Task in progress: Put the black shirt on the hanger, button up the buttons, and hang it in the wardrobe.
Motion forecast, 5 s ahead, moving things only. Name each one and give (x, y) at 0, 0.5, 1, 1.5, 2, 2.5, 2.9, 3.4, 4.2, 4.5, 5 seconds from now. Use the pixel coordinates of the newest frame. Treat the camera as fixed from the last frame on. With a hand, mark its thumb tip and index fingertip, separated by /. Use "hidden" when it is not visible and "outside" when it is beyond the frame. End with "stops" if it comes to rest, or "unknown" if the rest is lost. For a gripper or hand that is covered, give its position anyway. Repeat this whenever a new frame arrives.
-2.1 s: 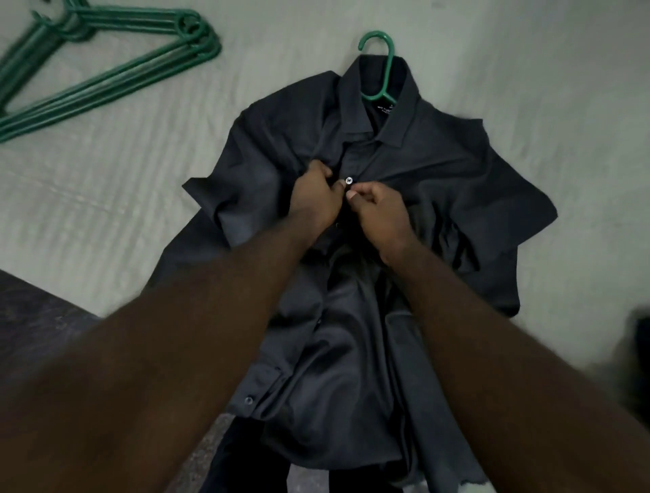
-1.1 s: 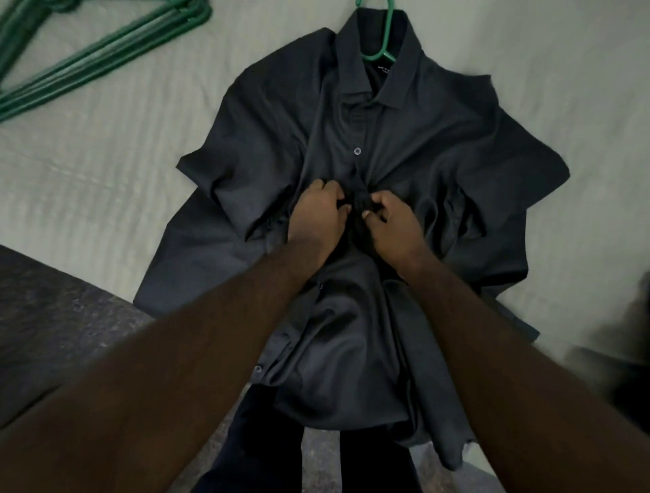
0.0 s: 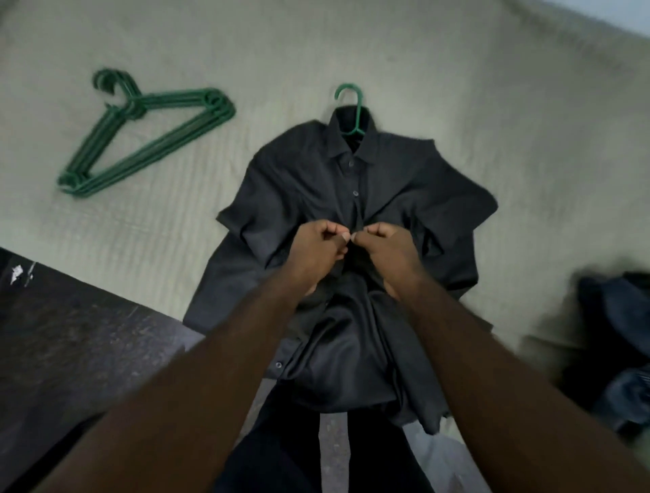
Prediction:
black shirt on a green hanger: (350, 249) (348, 289) (342, 318) (340, 314) (339, 304) (340, 270) (343, 270) (340, 271) (340, 267) (344, 258) (347, 256)
left hand: (343, 234)/(346, 236) (346, 247)/(355, 249) (360, 258)/(360, 279) (346, 265)/(348, 280) (337, 291)/(340, 297) (343, 187)/(342, 189) (345, 255)/(339, 257) (307, 320)/(305, 315) (273, 339)/(270, 343) (311, 277)/(310, 271) (316, 271)/(322, 271)
right hand: (352, 238)/(353, 243) (371, 254)/(360, 257) (356, 270)/(359, 281) (356, 274)/(358, 279) (342, 292)/(344, 294) (344, 230)/(362, 204) (334, 299)/(346, 298) (369, 310)/(375, 298) (391, 337)/(391, 330) (350, 287)/(373, 275) (383, 275)/(376, 277)

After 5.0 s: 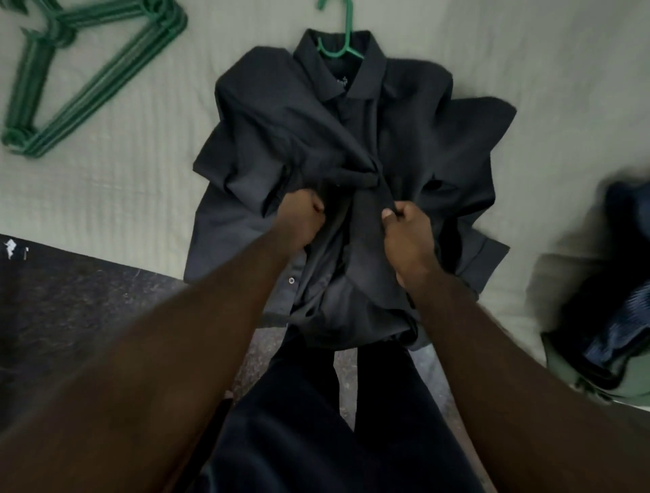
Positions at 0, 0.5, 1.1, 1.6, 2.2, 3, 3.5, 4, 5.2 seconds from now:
black shirt on a green hanger: (347, 191) (348, 194) (353, 196) (354, 197) (335, 208) (341, 232) (333, 241) (342, 223) (389, 279)
left hand: (315, 211)/(320, 210) (322, 249)/(313, 232) (345, 225)/(338, 224) (362, 187)/(359, 181) (332, 165)/(339, 171) (332, 183)/(339, 192) (333, 182)/(329, 185) (349, 263)/(325, 242) (378, 288)/(376, 287)
right hand: (389, 208)/(382, 211) (380, 210)/(380, 221) (374, 225)/(378, 232) (358, 164)/(357, 184) (358, 169)/(347, 171) (350, 192)/(351, 205) (338, 209)/(345, 214) (387, 244)/(392, 255) (396, 288)/(405, 285)

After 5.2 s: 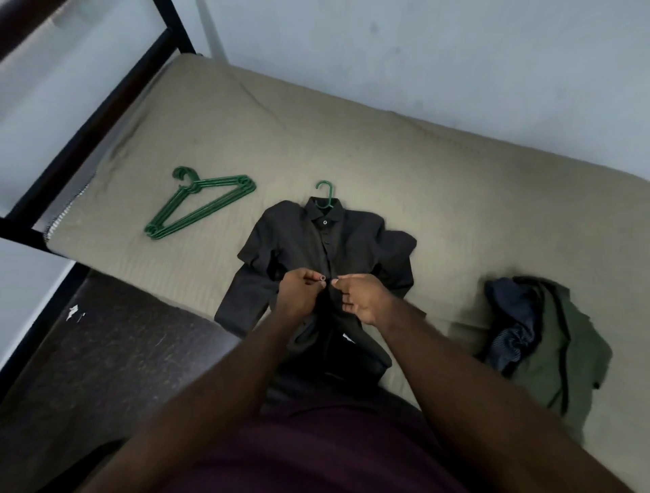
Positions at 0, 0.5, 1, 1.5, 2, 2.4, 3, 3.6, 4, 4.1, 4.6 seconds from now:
black shirt on a green hanger: (327, 278) (320, 278) (316, 273) (316, 273) (316, 267) (317, 269) (318, 272) (320, 272) (324, 275) (326, 276) (335, 279)
left hand: (323, 283)/(322, 282) (321, 274)/(320, 283) (319, 260)/(319, 268) (316, 261)/(316, 272) (323, 262)/(317, 272) (320, 260)/(320, 274) (319, 273)/(315, 277) (306, 282)/(299, 274) (312, 286)/(309, 280) (310, 287)/(307, 283) (321, 298)/(317, 296)
right hand: (331, 284)/(333, 280) (327, 272)/(328, 274) (329, 263)/(324, 262) (326, 267)/(321, 267) (324, 269)/(326, 275) (329, 264)/(325, 265) (327, 279)/(332, 283) (358, 257)/(373, 271) (342, 271)/(340, 277) (343, 277)/(343, 282) (331, 296)/(338, 301)

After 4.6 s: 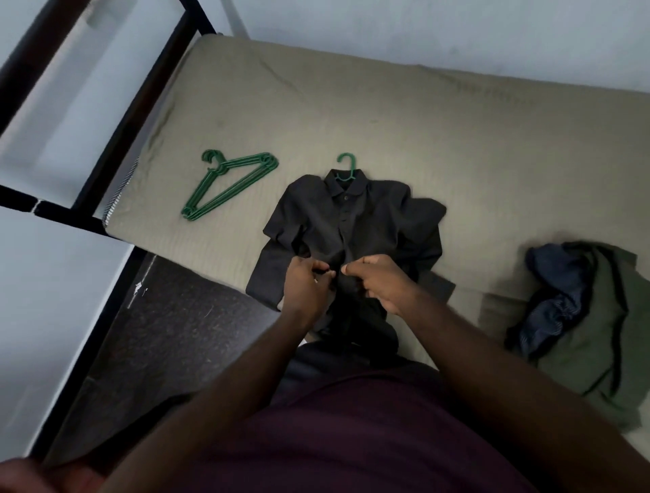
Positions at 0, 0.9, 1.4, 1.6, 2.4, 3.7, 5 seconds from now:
black shirt on a green hanger: (343, 250) (319, 257) (309, 257) (306, 257) (302, 254) (308, 257) (331, 273)
left hand: (330, 270)/(326, 268) (312, 261)/(316, 256) (307, 255)/(312, 250) (305, 254)/(310, 251) (302, 264)/(305, 264) (322, 293)/(309, 280) (326, 315)/(321, 318)
right hand: (339, 268)/(346, 273) (317, 263)/(321, 263) (312, 260)/(313, 259) (313, 257)/(313, 256) (306, 268)/(308, 275) (325, 294)/(318, 290) (327, 318)/(322, 312)

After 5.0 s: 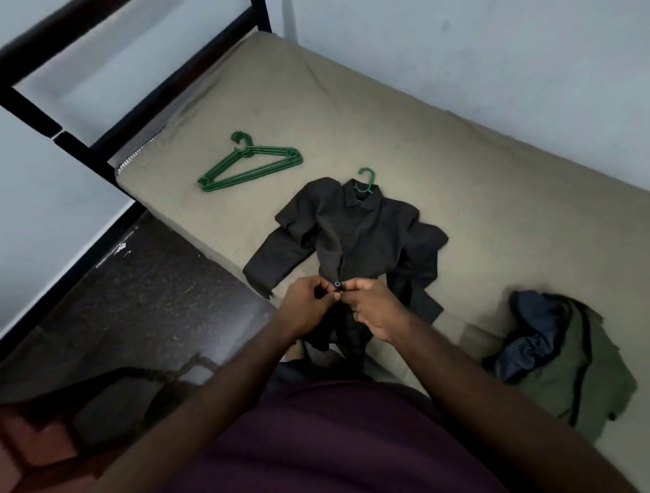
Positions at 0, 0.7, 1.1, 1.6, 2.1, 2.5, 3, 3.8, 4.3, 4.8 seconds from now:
black shirt on a green hanger: (350, 256) (366, 263) (363, 262) (356, 261) (352, 259) (352, 259) (352, 259) (347, 258) (343, 256) (336, 254)
left hand: (337, 294)/(332, 296) (341, 305)/(338, 304) (347, 294)/(343, 298) (341, 294)/(342, 299) (332, 295)/(329, 301) (331, 302)/(327, 307) (343, 294)/(345, 299) (338, 287)/(340, 294) (337, 292)/(340, 297) (352, 283)/(353, 289)
right hand: (336, 297)/(333, 291) (367, 313)/(374, 309) (355, 291)/(359, 295) (355, 297)/(353, 298) (357, 312)/(361, 313) (363, 301)/(366, 303) (351, 290)/(349, 292) (349, 289)/(344, 291) (349, 295)/(343, 294) (349, 287)/(354, 292)

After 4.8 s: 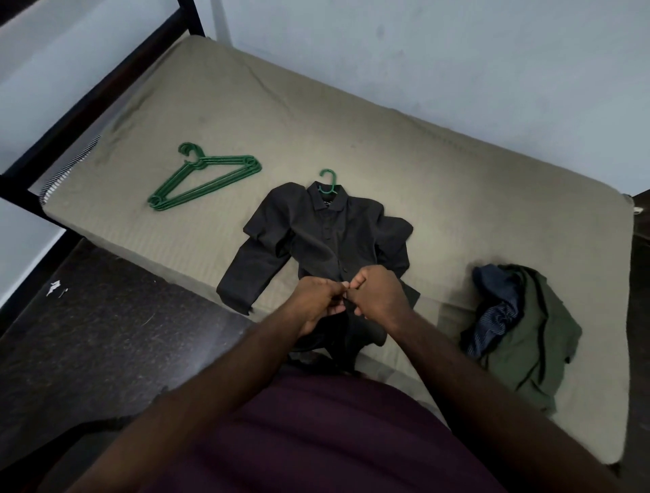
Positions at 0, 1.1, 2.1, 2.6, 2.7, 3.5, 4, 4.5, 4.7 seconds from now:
black shirt on a green hanger: (328, 258) (307, 249) (300, 249) (300, 248) (300, 247) (323, 246) (345, 275) (359, 281) (375, 277)
left hand: (348, 285)/(350, 290) (323, 273)/(325, 265) (317, 272)/(321, 275) (305, 268)/(309, 267) (306, 266)/(315, 264) (328, 261)/(330, 260) (329, 313)/(310, 290) (269, 269)/(268, 271) (308, 312)/(282, 273)
right hand: (346, 289)/(352, 293) (325, 273)/(326, 275) (322, 273)/(316, 276) (301, 267)/(302, 271) (293, 277)/(302, 272) (372, 268)/(362, 264) (387, 291)/(395, 293) (459, 262)/(456, 257) (456, 268)/(447, 260)

